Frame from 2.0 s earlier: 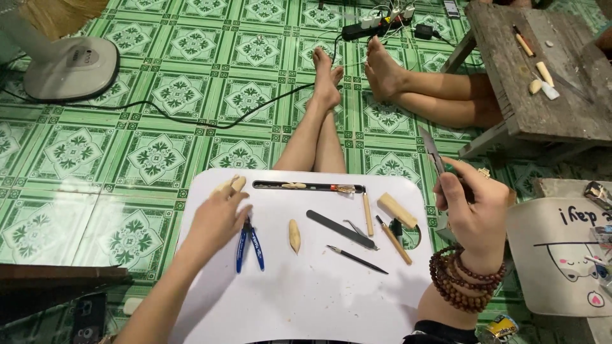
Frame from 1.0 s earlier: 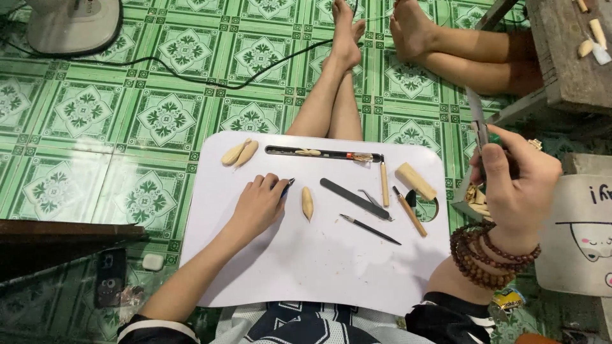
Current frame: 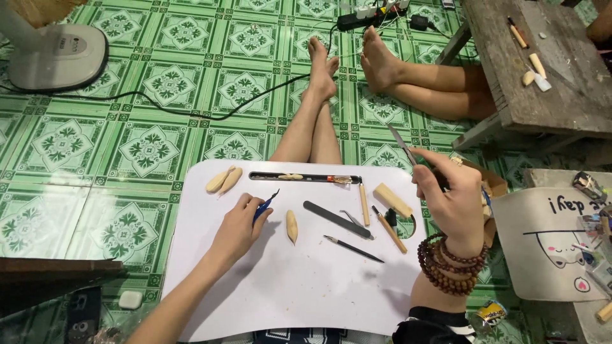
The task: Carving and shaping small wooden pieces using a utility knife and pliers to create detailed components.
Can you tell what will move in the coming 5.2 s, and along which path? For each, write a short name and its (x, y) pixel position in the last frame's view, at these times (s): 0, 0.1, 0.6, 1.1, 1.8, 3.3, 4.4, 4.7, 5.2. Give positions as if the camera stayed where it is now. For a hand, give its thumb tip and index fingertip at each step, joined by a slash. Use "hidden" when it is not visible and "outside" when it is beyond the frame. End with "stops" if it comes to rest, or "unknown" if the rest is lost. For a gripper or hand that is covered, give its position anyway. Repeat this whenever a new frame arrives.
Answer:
green-handled utility knife: (421, 164) (418, 166) (412, 166) (410, 166) (416, 164) (391, 200) (377, 204) (386, 191) (384, 184)
blue-handled pliers: (262, 207) (260, 203) (264, 213) (264, 210) (251, 221) (226, 213) (233, 221) stops
tapered pale wooden piece: (292, 226) (292, 226) (292, 226) (292, 226) (292, 226) (292, 226) (297, 221) (313, 196) (298, 192)
left hand: (269, 210)/(263, 208) (265, 205)/(262, 206) (268, 219)/(274, 208) (265, 214)/(278, 198) (263, 218)/(264, 225) (243, 228)/(244, 208) (295, 229)/(293, 218) (315, 206)/(314, 191) (304, 190)/(304, 186)
right hand: (418, 163)/(410, 151) (417, 165)/(407, 153) (411, 165)/(401, 155) (409, 165)/(400, 154) (415, 162)/(406, 151) (378, 204)/(378, 190) (370, 211)/(365, 197) (376, 197)/(370, 179) (368, 195)/(367, 151)

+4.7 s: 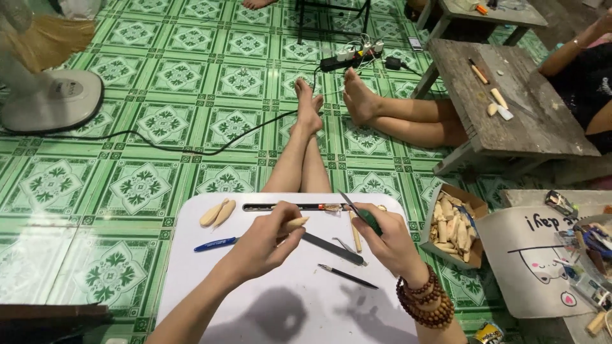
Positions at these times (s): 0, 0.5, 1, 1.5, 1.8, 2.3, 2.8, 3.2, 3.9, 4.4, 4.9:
green-handled utility knife: (363, 217) (358, 210) (517, 175) (392, 223) (341, 246) (372, 203) (356, 235) (344, 219) (379, 198) (334, 225) (325, 231)
tapered pale wooden piece: (294, 224) (270, 220) (276, 226) (288, 223) (296, 218) (302, 212) (306, 210) (297, 208) (289, 213) (284, 210) (293, 212)
left hand: (299, 234)/(297, 220) (286, 219)/(286, 216) (288, 229)/(289, 223) (289, 224)/(302, 225) (291, 221)/(311, 205) (292, 226)/(312, 205) (294, 221)/(313, 199) (297, 228)/(304, 200) (300, 221)/(307, 192) (305, 228)/(307, 179) (315, 240)/(307, 196)
right hand: (355, 223)/(348, 206) (344, 221)/(342, 181) (530, 174)/(547, 145) (395, 244)/(375, 212) (335, 261)/(328, 226) (366, 213)/(357, 194) (344, 255)/(341, 229) (334, 237)/(331, 213) (382, 191)/(359, 188) (318, 241)/(322, 214) (316, 245)/(321, 212)

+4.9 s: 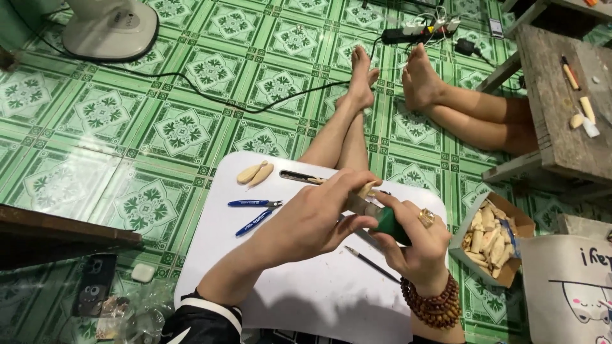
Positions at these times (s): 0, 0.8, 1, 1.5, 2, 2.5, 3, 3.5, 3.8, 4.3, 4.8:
green-handled utility knife: (381, 216) (387, 210) (386, 205) (403, 208) (391, 214) (388, 209) (411, 212) (398, 220) (402, 218) (430, 228) (434, 240)
tapered pale wooden piece: (364, 190) (371, 189) (368, 193) (361, 202) (374, 189) (371, 189) (367, 191) (367, 202) (364, 208) (369, 204) (380, 224)
left hand: (372, 224)/(375, 175) (374, 210)/(373, 184) (377, 208)/(370, 188) (380, 213)/(369, 200) (372, 221)/(382, 182) (376, 207)/(371, 183) (366, 203)/(376, 184) (376, 226)/(376, 199) (377, 219)/(375, 207) (376, 228)/(379, 194) (381, 231)/(378, 217)
right hand: (368, 228)/(379, 194) (370, 213)/(390, 187) (371, 209)/(397, 185) (390, 209)/(409, 187) (376, 222)/(390, 199) (377, 211)/(398, 191) (394, 221)/(408, 193) (384, 227)/(402, 198) (388, 234)/(402, 195) (407, 227)/(418, 205) (397, 232)/(400, 224)

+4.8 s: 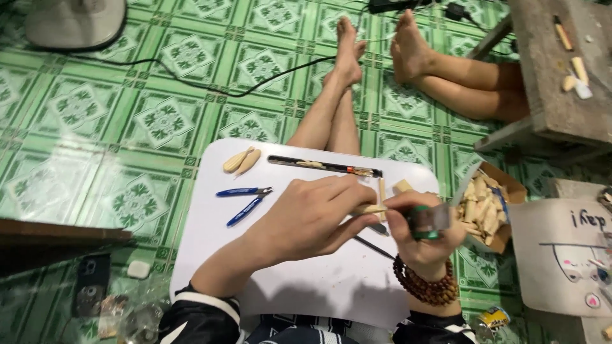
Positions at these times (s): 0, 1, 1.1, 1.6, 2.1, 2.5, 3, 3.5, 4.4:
green-handled utility knife: (427, 221) (394, 199) (390, 198) (376, 206) (386, 200) (386, 201) (386, 200) stops
tapered pale wooden piece: (372, 208) (359, 175) (364, 176) (361, 184) (370, 179) (370, 180) (368, 176) (367, 179) (362, 179)
left hand: (373, 215)/(369, 201) (363, 198)/(378, 164) (368, 212)/(380, 167) (368, 217)/(372, 175) (376, 212)/(376, 180) (376, 210)/(371, 181) (376, 204)/(370, 169) (373, 205)/(367, 176) (378, 199)/(361, 185)
right hand: (389, 216)/(393, 207) (372, 195)/(387, 178) (372, 201)/(384, 181) (359, 221)/(373, 185) (368, 206)/(395, 172) (370, 203)/(395, 179) (367, 199)/(392, 176) (366, 201)/(391, 176) (369, 205)/(392, 173)

